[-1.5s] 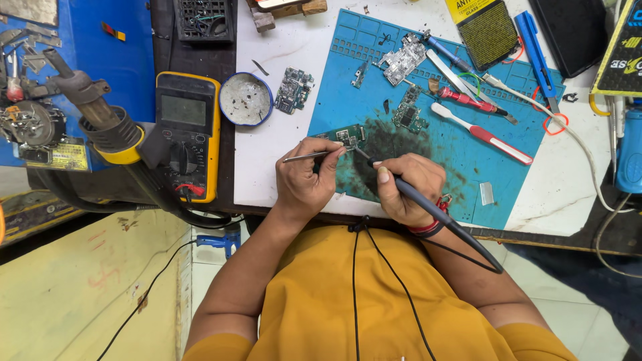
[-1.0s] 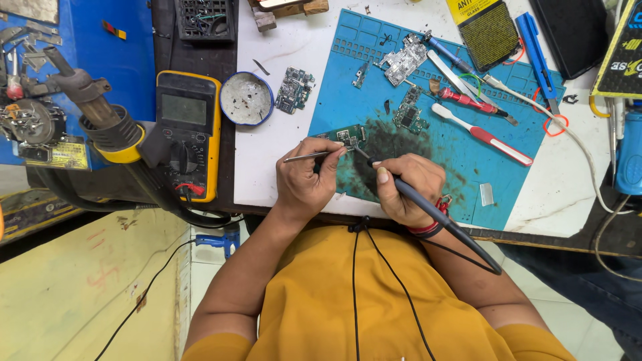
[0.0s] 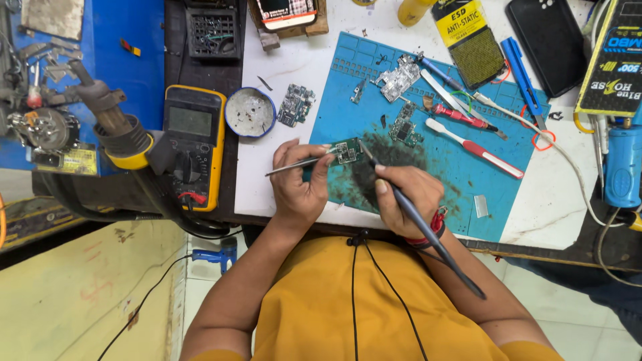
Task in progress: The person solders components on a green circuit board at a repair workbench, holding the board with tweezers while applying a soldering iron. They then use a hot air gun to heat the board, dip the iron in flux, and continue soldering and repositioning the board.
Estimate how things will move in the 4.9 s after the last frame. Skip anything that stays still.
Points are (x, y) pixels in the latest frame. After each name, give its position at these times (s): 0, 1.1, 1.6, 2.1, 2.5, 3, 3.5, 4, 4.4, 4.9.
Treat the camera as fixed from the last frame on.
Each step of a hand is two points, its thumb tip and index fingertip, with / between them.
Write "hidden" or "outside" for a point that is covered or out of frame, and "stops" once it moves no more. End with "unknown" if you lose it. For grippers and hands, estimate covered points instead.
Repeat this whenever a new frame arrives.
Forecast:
green circuit board: (339, 153) (358, 167) (365, 173) (365, 173) (365, 173) (369, 182) stops
metal tweezers: (300, 164) (329, 175) (336, 180) (339, 183) (327, 186) (326, 211) (331, 170) (339, 170) stops
soldering iron: (409, 209) (432, 210) (436, 213) (437, 216) (438, 222) (424, 224) (444, 221) (444, 217) stops
left hand: (333, 155)/(322, 152) (356, 168)/(349, 162) (362, 172)/(355, 168) (365, 175)/(358, 171) (358, 178)/(349, 171) (352, 211)/(347, 202) (360, 164)/(355, 160) (365, 163)/(359, 161) stops
right hand: (382, 178)/(381, 169) (401, 181)/(404, 182) (404, 184)/(407, 185) (406, 186)/(410, 187) (407, 188)/(410, 178) (393, 192)/(399, 175) (412, 192)/(416, 190) (411, 190)/(415, 188) stops

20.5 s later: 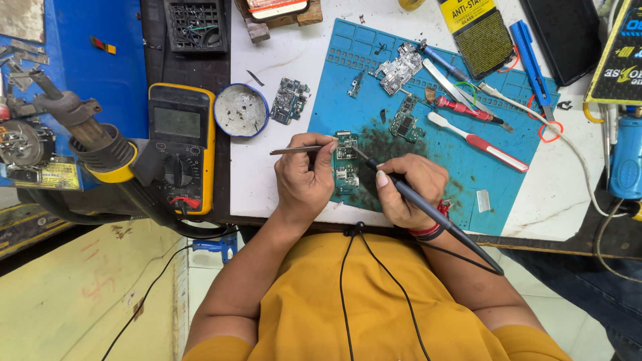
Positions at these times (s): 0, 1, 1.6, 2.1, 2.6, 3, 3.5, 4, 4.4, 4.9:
metal tweezers: (304, 149) (304, 149) (305, 149) (305, 150) (305, 149) (303, 147) (285, 150) (284, 157) (296, 164) (296, 166)
soldering iron: (416, 198) (412, 194) (412, 195) (411, 194) (396, 205) (391, 215) (365, 197) (391, 196) (391, 204) (388, 201)
left hand: (333, 141)/(325, 139) (334, 142)/(326, 140) (333, 142)/(327, 140) (334, 143)/(327, 140) (334, 142)/(327, 140) (332, 141)/(326, 141) (313, 142)/(307, 137) (311, 148)/(303, 140) (320, 150)/(312, 146) (321, 152)/(314, 146)
right hand: (381, 171)/(386, 169) (378, 166)/(383, 161) (379, 166)/(382, 163) (378, 165)/(382, 160) (365, 173)/(372, 168) (362, 178)/(366, 171) (334, 194)/(361, 154) (365, 170)/(383, 144) (363, 176)/(371, 171) (357, 174)/(367, 169)

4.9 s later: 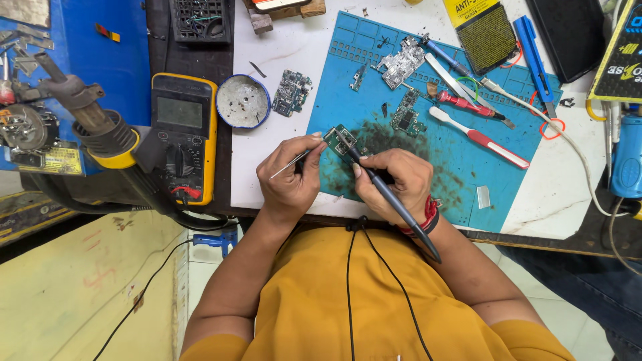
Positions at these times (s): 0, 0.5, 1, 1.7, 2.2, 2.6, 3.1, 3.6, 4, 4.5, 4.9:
soldering iron: (388, 195) (380, 199) (383, 199) (383, 200) (382, 202) (380, 203) (382, 203) (379, 203) (376, 204) stops
right hand: (358, 167)/(368, 162) (354, 170)/(360, 163) (354, 167)/(362, 160) (356, 169)/(362, 164) (355, 172)/(362, 167) (354, 171)/(362, 168) (356, 172)/(363, 171) (350, 173)/(357, 170) (348, 175)/(355, 172) stops

